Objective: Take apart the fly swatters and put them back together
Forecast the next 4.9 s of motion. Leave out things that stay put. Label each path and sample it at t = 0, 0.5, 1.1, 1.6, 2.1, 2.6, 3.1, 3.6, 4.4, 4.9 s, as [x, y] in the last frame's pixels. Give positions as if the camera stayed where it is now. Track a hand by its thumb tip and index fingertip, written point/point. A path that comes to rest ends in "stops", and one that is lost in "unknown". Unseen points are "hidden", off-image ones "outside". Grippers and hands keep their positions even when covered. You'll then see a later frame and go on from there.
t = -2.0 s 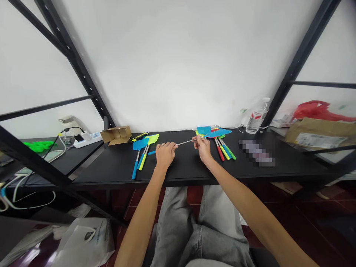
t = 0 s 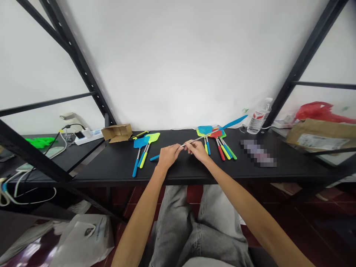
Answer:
blue telescopic fly swatter: [197, 139] [199, 138] [200, 137] [203, 136] [205, 137] [206, 135] [209, 135] [212, 135] [216, 137] [217, 138]
left hand: [182, 148]/[181, 149] [182, 147]/[181, 148] [182, 148]/[181, 148] [182, 148]/[180, 149] [184, 148]/[183, 148] [182, 148]/[182, 148] [181, 147]/[180, 147] [178, 146]/[176, 145] [169, 144]/[168, 143] [172, 144]/[168, 145]
right hand: [188, 142]/[186, 147] [192, 138]/[188, 142] [203, 133]/[197, 137] [190, 140]/[187, 143] [189, 140]/[186, 145] [196, 135]/[192, 141] [205, 131]/[200, 137] [210, 131]/[203, 137] [222, 131]/[214, 137] [224, 132]/[216, 139]

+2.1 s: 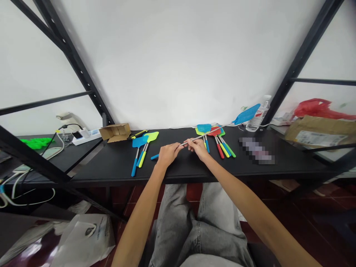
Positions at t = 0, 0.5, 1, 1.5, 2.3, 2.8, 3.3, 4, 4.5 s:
blue telescopic fly swatter: [204, 135] [204, 134] [208, 133] [211, 133] [214, 136] [215, 136] [218, 135] [216, 131] [214, 131]
left hand: [182, 147]/[181, 146] [181, 146]/[180, 146] [179, 146]/[179, 146] [176, 145]/[175, 144] [167, 143]/[167, 142] [170, 143]/[167, 144] [172, 146]/[169, 145] [180, 148]/[180, 148] [179, 146]/[177, 146]
right hand: [187, 139]/[184, 143] [194, 134]/[191, 140] [204, 130]/[198, 136] [208, 129]/[202, 135] [221, 129]/[212, 136] [222, 130]/[214, 137] [223, 130]/[215, 137] [193, 138]/[189, 147] [189, 140]/[185, 139]

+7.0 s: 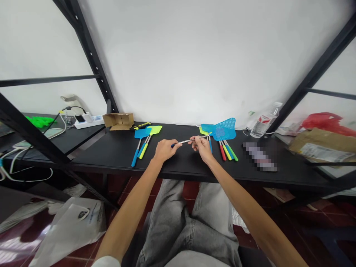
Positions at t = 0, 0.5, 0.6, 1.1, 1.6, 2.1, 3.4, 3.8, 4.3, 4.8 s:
blue telescopic fly swatter: [197, 138] [196, 139] [197, 139] [195, 135] [193, 137] [190, 138] [191, 131] [205, 132] stops
left hand: [181, 144]/[178, 146] [183, 144]/[180, 146] [183, 144]/[180, 146] [181, 142]/[178, 145] [181, 143]/[178, 148] [180, 142]/[178, 148] [180, 140]/[180, 137] [197, 137]/[197, 135] [202, 133]/[200, 133] [158, 139]/[153, 136]
right hand: [196, 136]/[190, 140] [191, 140]/[185, 142] [190, 140]/[185, 142] [211, 130]/[204, 134] [202, 133]/[197, 134] [197, 137]/[190, 135] [185, 149]/[182, 152] [185, 150]/[185, 152] [183, 153]/[182, 151] [185, 147]/[187, 141]

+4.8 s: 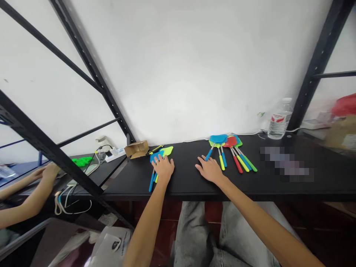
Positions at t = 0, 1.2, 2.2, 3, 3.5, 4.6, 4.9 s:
blue telescopic fly swatter: [154, 170] [190, 158] [200, 159] [202, 158] [202, 157] [208, 156] [209, 154]
left hand: [170, 160]/[166, 158] [195, 156]/[201, 149] [201, 159]/[202, 158] [200, 159]/[200, 159] stops
right hand: [197, 165]/[198, 158] [204, 153]/[206, 148] [202, 155]/[203, 156] [206, 152]/[206, 154] [202, 156]/[201, 158] [202, 157]/[200, 158] [204, 153]/[202, 156]

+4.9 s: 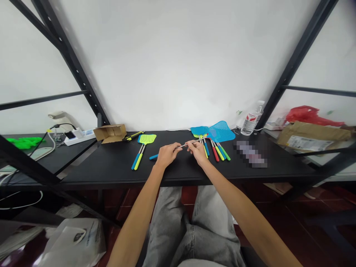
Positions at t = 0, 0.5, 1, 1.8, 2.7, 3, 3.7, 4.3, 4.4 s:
blue telescopic fly swatter: [192, 143] [194, 142] [194, 144] [198, 140] [205, 140] [207, 138] [207, 139] [210, 140] [211, 140]
left hand: [181, 149]/[181, 147] [179, 148]/[180, 147] [182, 149]/[182, 149] [176, 146]/[176, 146] [180, 148]/[179, 146] [177, 146]/[177, 145] [167, 148]/[167, 146] [157, 146]/[156, 145] [161, 147]/[158, 147]
right hand: [188, 142]/[185, 145] [194, 138]/[191, 142] [185, 146]/[183, 149] [201, 136]/[196, 140] [189, 140]/[187, 144] [196, 137]/[192, 141] [205, 135]/[201, 140] [213, 135]/[206, 140] [215, 135]/[207, 140]

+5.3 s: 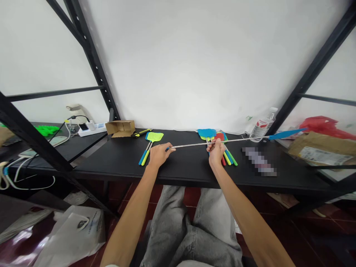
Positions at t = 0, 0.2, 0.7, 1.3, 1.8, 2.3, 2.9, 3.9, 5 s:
blue telescopic fly swatter: [224, 142] [222, 140] [216, 139] [212, 142] [207, 143] [198, 146] [199, 144] [195, 145] [199, 141]
left hand: [175, 149]/[171, 148] [177, 150]/[174, 149] [182, 151]/[178, 151] [180, 150]/[176, 150] [180, 151]/[176, 151] [181, 151]/[177, 152] [180, 150]/[177, 153] [183, 151]/[181, 152] [156, 147]/[154, 145]
right hand: [221, 138]/[213, 143] [211, 138]/[204, 143] [192, 144]/[186, 146] [213, 138]/[204, 139] [211, 139]/[204, 144] [189, 146]/[181, 147] [220, 137]/[207, 139] [193, 143]/[189, 145] [210, 149]/[206, 149]

